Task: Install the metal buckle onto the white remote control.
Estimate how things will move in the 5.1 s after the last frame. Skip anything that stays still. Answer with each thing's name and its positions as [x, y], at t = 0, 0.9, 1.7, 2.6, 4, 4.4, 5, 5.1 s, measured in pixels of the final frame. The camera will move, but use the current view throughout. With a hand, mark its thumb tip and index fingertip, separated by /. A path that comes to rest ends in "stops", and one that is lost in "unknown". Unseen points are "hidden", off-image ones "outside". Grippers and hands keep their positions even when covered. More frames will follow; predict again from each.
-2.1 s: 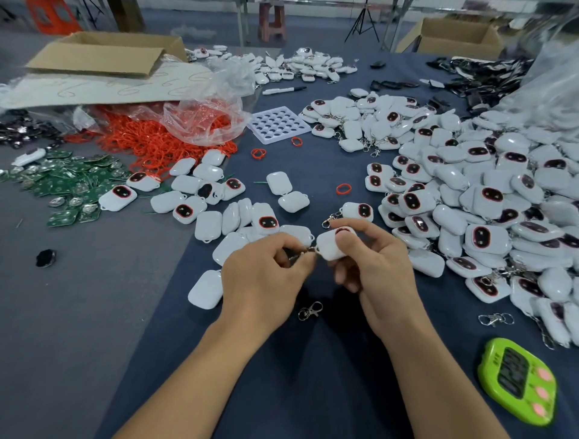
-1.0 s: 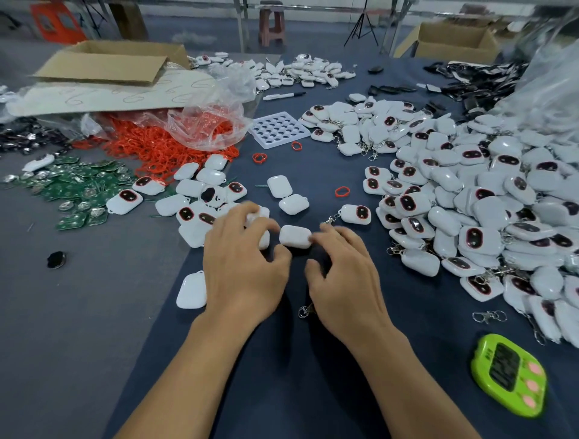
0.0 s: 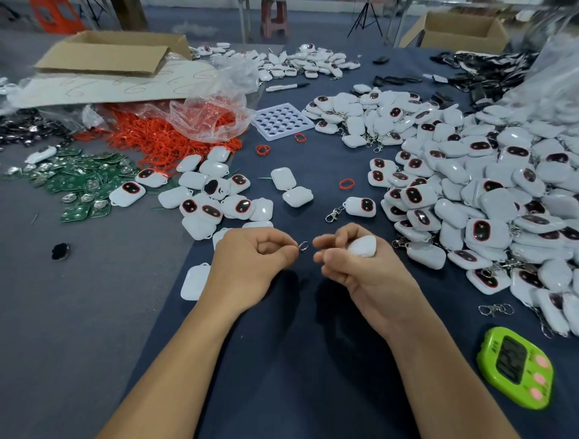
white remote control: [362, 246] [354, 251] [342, 258] [346, 259] [347, 244] [324, 250] stops
metal buckle: [302, 246] [310, 250] [308, 260] [314, 259] [302, 263] [306, 265] [299, 251] [299, 250]
left hand: [296, 248]/[300, 247] [295, 247]/[299, 242] [299, 254]/[314, 247] [308, 264]/[318, 258] [298, 268]/[303, 268] [300, 272]/[315, 255] [301, 270]/[312, 263] [302, 270]/[311, 263]
right hand: [324, 256]/[339, 246] [319, 258]/[320, 253] [311, 259]/[309, 260] [319, 261]/[312, 257] [333, 245]/[343, 235] [312, 248]/[315, 243] [310, 254]/[309, 249] [311, 254]/[310, 251]

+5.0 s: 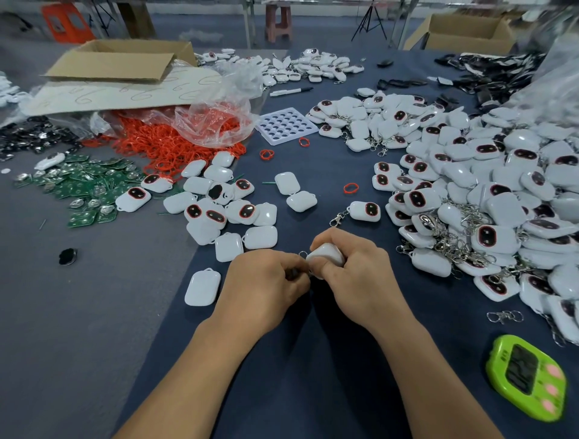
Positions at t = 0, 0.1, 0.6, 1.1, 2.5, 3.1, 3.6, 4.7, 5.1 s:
white remote control: [326, 258] [326, 258] [338, 253] [334, 255] [328, 245] [333, 245] [325, 253] hidden hidden
metal buckle: [303, 256] [303, 255] [319, 260] [313, 263] [306, 250] [313, 254] hidden hidden hidden
left hand: [305, 275]/[316, 268] [306, 276]/[315, 268] [314, 260]/[324, 249] [312, 269]/[314, 267] [304, 249]/[311, 267] [319, 258]/[322, 276] [298, 284]/[295, 295] [410, 276]/[397, 218] [412, 241]/[420, 197]
right hand: [314, 259]/[313, 255] [315, 260]/[314, 257] [329, 250]/[326, 245] [324, 253]/[321, 244] [332, 239]/[319, 234] [340, 236]/[322, 232] [325, 249]/[317, 243] [543, 180]/[509, 188] [447, 258]/[452, 217]

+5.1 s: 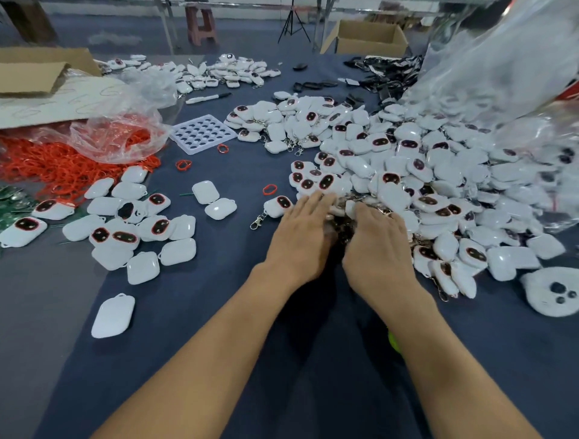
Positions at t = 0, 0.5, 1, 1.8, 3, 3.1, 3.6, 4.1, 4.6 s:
white remote control: hidden hidden hidden hidden [210, 244] [212, 246] [252, 241] [241, 258] [241, 256]
metal buckle: hidden hidden hidden hidden [205, 281] [205, 281] [231, 265] [213, 240] [215, 238]
left hand: [328, 232]/[329, 190] [308, 217]/[320, 196] [314, 264]/[309, 220] [299, 221]/[305, 200] [196, 234]/[199, 217] [199, 237]/[200, 214] [229, 262]/[233, 262] [214, 236]/[219, 232] [217, 236]/[223, 241]
right hand: [356, 243]/[357, 205] [294, 298]/[268, 266] [348, 262]/[352, 218] [271, 305]/[264, 258] [194, 256]/[196, 224] [200, 256]/[199, 228] [253, 237]/[261, 232] [223, 245]/[221, 247] [223, 247]/[219, 246]

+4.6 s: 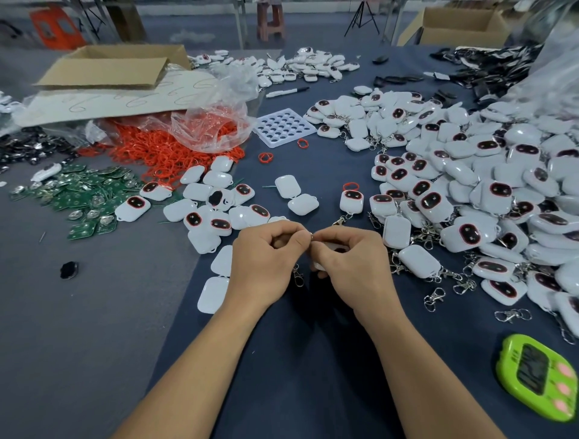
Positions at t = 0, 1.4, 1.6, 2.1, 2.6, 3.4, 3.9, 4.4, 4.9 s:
white remote control: [327, 256] [332, 262] [330, 263] [331, 265] [332, 266] [336, 268] [332, 251] [331, 250] [331, 257]
metal buckle: [311, 235] [316, 242] [313, 245] [312, 240] [313, 246] [310, 254] [312, 260] [315, 257] [319, 253]
left hand: [307, 232]/[313, 238] [315, 248]/[319, 234] [312, 244]/[311, 235] [308, 241]/[310, 241] [307, 251]/[314, 246] [305, 260]/[310, 257] [311, 267]/[312, 263] [311, 263]/[316, 261] [304, 268]/[302, 274]
right hand: [309, 244]/[306, 243] [316, 237]/[312, 240] [316, 237]/[308, 241] [315, 244]/[311, 236] [318, 246]/[312, 240] [316, 254]/[310, 255] [322, 255]/[322, 239] [317, 247]/[319, 239] [318, 255]/[313, 251]

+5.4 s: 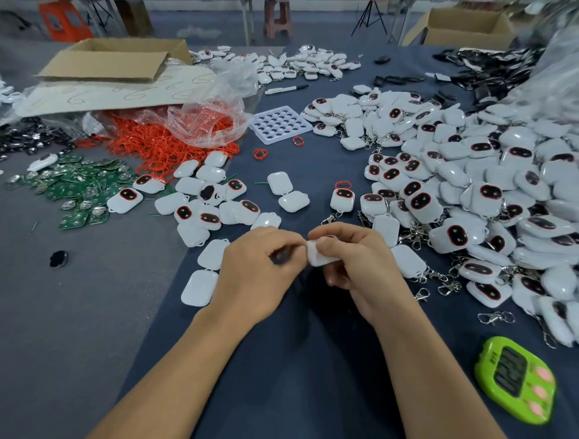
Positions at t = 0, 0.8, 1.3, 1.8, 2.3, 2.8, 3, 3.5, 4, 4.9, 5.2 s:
white remote control: [323, 252] [320, 245] [318, 241] [317, 244] [319, 239] [317, 242] [320, 242] [318, 239] [313, 241] hidden hidden
metal buckle: [305, 244] [300, 247] [296, 244] [295, 253] [298, 240] [300, 263] [299, 251] [302, 263] [294, 252] hidden hidden
left hand: [302, 249]/[309, 238] [300, 250]/[302, 251] [301, 250]/[305, 250] [292, 252]/[288, 271] [297, 241]/[304, 243] [299, 242]/[306, 257] [298, 253]/[294, 269] [302, 248]/[308, 256] [288, 253]/[282, 274] [273, 245]/[272, 214] [272, 222]/[275, 229]
right hand: [316, 246]/[308, 241] [313, 241]/[322, 233] [313, 236]/[319, 228] [309, 242]/[315, 233] [315, 231]/[314, 228] [312, 235]/[312, 229] [312, 240]/[313, 228] [314, 231]/[308, 224] [304, 242]/[303, 240] [319, 248]/[320, 227] [308, 254]/[299, 235]

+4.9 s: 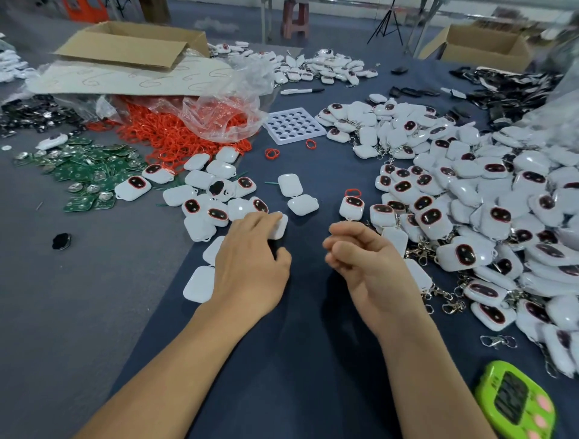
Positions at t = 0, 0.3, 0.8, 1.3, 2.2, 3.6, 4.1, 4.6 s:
white remote control: [278, 225] [284, 226] [329, 233] [323, 239] [329, 257] [339, 259] stops
metal buckle: [289, 280] [289, 280] [280, 274] [273, 268] [291, 254] [301, 259] [307, 259] [301, 255]
left hand: [279, 247]/[281, 215] [281, 223]/[283, 231] [297, 264]/[318, 233] [276, 272]/[295, 273] [291, 241]/[279, 203] [297, 255]/[306, 249] [301, 261]/[311, 255] [297, 262]/[304, 258]
right hand: [327, 255]/[331, 234] [315, 260]/[308, 239] [323, 238]/[321, 221] [324, 246]/[315, 228] [300, 263]/[298, 248] [305, 257]/[300, 250] [313, 256]/[305, 253] [309, 254]/[308, 258]

